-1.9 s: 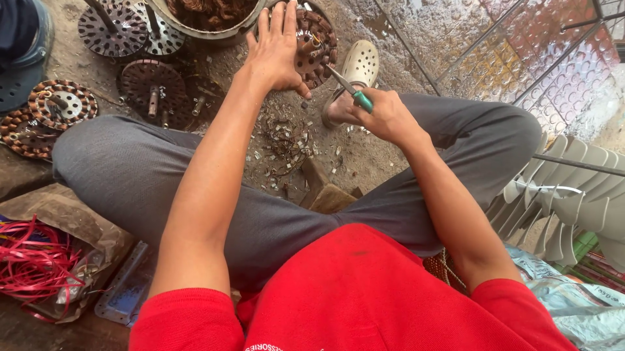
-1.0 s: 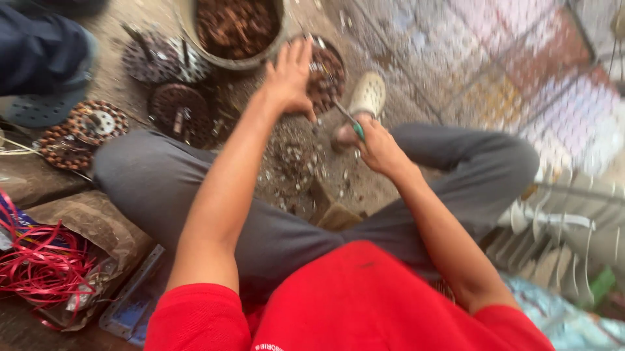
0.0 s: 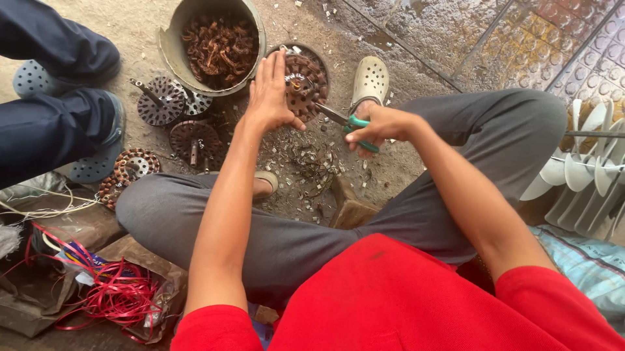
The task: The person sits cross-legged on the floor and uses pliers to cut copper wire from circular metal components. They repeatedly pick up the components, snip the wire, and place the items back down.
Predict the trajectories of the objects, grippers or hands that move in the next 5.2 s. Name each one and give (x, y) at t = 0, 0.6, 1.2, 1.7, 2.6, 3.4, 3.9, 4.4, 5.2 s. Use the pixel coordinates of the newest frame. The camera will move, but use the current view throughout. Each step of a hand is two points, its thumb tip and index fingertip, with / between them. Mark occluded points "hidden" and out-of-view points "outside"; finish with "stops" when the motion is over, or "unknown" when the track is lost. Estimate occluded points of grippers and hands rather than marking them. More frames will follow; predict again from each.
green-handled pliers: (348, 122) (345, 116) (344, 122) (340, 124) (337, 130) (337, 124) (331, 130) (349, 103) (337, 125)
left hand: (305, 132)/(279, 49) (319, 87)/(276, 48) (312, 75)/(281, 50) (306, 74)/(281, 52) (294, 72)/(282, 46) stops
right hand: (349, 138)/(351, 140) (359, 122)/(356, 98) (365, 141)/(360, 126) (361, 157)/(349, 141) (350, 162)/(348, 147) (337, 129)/(337, 146) (339, 147)/(330, 152) (358, 115)/(367, 94) (347, 129)/(335, 141)

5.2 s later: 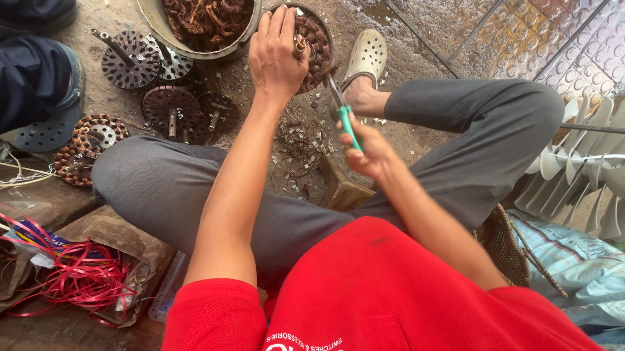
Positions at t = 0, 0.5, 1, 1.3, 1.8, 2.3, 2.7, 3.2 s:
green-handled pliers: (342, 108) (367, 148) (365, 141) (345, 149) (343, 149) (346, 148) (347, 145) (349, 142)
round motor stator with copper coils: (298, 49) (299, 51) (312, 54) stops
small copper wire coil: (329, 74) (361, 107) (354, 115) (331, 114) hidden hidden hidden hidden
left hand: (304, 46)/(287, 10) (306, 48)/(288, 12) (323, 117)/(306, 88) (339, 118)/(333, 109) (287, 65)/(290, 76) (229, 37)/(216, 30) (325, 90)/(328, 58) (325, 81)/(329, 79)
right hand: (352, 113)/(338, 126) (375, 163)/(361, 175) (364, 158)/(352, 157) (348, 166)/(338, 164) (351, 164)/(346, 152) (350, 162)/(341, 160) (352, 159)/(341, 157) (353, 155)/(343, 156)

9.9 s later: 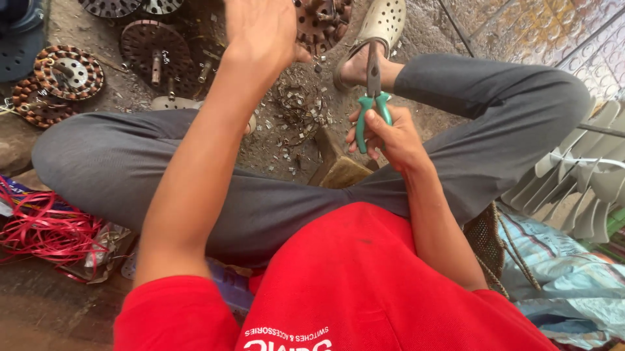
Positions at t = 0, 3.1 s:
green-handled pliers: (373, 95) (352, 105)
right hand: (367, 110)/(354, 117) (349, 128)/(340, 105)

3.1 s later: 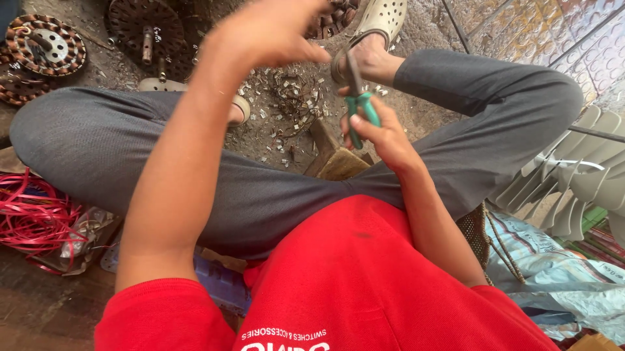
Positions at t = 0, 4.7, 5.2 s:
green-handled pliers: (356, 95) (386, 7) (373, 31)
round motor stator with copper coils: (326, 12) hidden outside
right hand: (353, 118)/(343, 93) (408, 8)/outside (372, 50)/(363, 58)

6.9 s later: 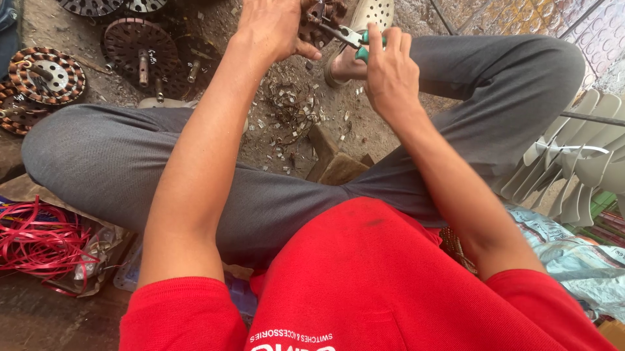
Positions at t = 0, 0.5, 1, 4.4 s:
green-handled pliers: (357, 40) (356, 58) (355, 79) (362, 42)
small copper wire coil: (315, 18) (339, 12) (341, 43) hidden
right hand: (373, 61)/(376, 28) (360, 65)/(343, 80) (360, 91)/(337, 101) (359, 42)/(359, 34)

